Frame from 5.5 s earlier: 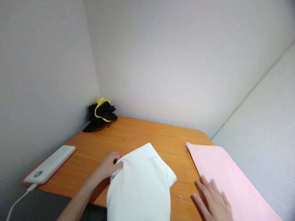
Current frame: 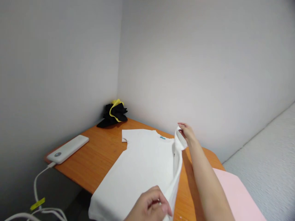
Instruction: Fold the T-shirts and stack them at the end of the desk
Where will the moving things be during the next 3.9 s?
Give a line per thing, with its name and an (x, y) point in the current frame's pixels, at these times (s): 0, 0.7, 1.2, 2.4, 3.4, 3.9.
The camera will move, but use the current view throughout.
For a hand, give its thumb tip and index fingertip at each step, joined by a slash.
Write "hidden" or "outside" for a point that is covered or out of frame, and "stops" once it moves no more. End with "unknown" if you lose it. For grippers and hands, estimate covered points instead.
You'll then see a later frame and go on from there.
white T-shirt: (141, 172) (135, 173) (132, 170) (137, 158) (136, 162) (131, 178)
right hand: (178, 125)/(178, 124) (138, 117)/(138, 118) (143, 128)/(143, 127) (132, 141)/(143, 132) (145, 158)/(150, 147) (148, 166)/(152, 156)

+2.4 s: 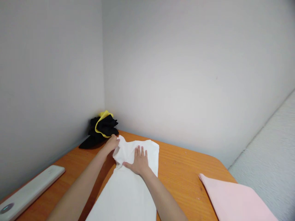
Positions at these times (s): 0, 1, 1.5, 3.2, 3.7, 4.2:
white T-shirt: (131, 184) (129, 190) (126, 210) (138, 201) (131, 206) (188, 184)
left hand: (123, 138)/(121, 137) (120, 171)/(131, 167) (117, 181)/(127, 168) (115, 209)/(111, 195) unknown
right hand: (123, 162)/(137, 148) (141, 184)/(147, 166) (146, 199)/(149, 181) outside outside outside/(262, 190)

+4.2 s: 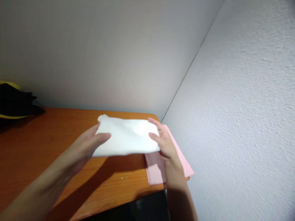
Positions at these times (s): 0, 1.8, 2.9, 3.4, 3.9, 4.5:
white T-shirt: (127, 136) (167, 160) stops
black T-shirt with white logo: (16, 101) (16, 101) (35, 120) (74, 180) (68, 186) (86, 207)
left hand: (112, 134)/(117, 127) outside outside outside/(4, 187) outside outside/(54, 217)

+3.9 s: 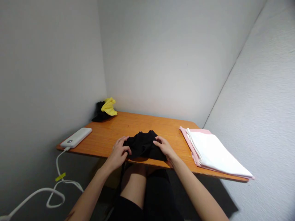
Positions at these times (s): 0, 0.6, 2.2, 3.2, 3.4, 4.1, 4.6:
black T-shirt with white logo: (144, 146) (158, 155) (121, 126) (146, 141) stops
left hand: (125, 151)/(130, 153) (146, 150)/(146, 150) (92, 76)/(89, 72) (132, 124)/(130, 121) (134, 125)/(133, 119) (172, 164)/(172, 150) (178, 162)/(180, 167)
right hand: (153, 140)/(154, 142) (146, 149)/(150, 154) (190, 89)/(191, 87) (162, 131)/(166, 127) (162, 131)/(166, 127) (173, 122)/(177, 120) (174, 125)/(177, 126)

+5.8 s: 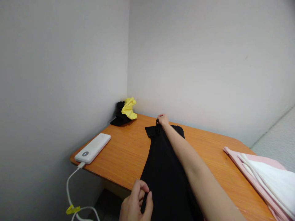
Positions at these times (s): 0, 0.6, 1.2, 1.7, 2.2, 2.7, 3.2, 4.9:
black T-shirt with white logo: (166, 172) (167, 175) (169, 170) (167, 160) (173, 168) (179, 171) (205, 182) (205, 182)
left hand: (150, 191)/(146, 196) (142, 202)/(141, 209) (150, 129)/(146, 133) (152, 127)/(149, 127) (165, 130)/(161, 131) (171, 141)/(170, 134) (157, 171)/(155, 166) (185, 177)/(184, 168)
right hand: (155, 117)/(156, 118) (156, 142)/(161, 134) (158, 140)/(162, 133) (157, 141)/(161, 132) (151, 156)/(155, 142) outside/(131, 189) unknown

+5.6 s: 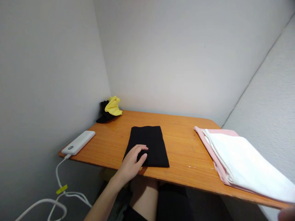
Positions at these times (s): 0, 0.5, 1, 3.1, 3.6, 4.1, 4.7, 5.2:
black T-shirt with white logo: (148, 146) (147, 147) (191, 126) (249, 161) stops
yellow T-shirt: (113, 106) (113, 106) (113, 106) (145, 133) (164, 167) (160, 173) (162, 184) (160, 128)
left hand: (145, 154)/(148, 149) (137, 174)/(143, 157) (190, 111)/(187, 109) (153, 145)/(154, 150) (144, 152)/(147, 148) (156, 155)/(153, 156) (159, 176)/(155, 174) (56, 79)/(55, 81)

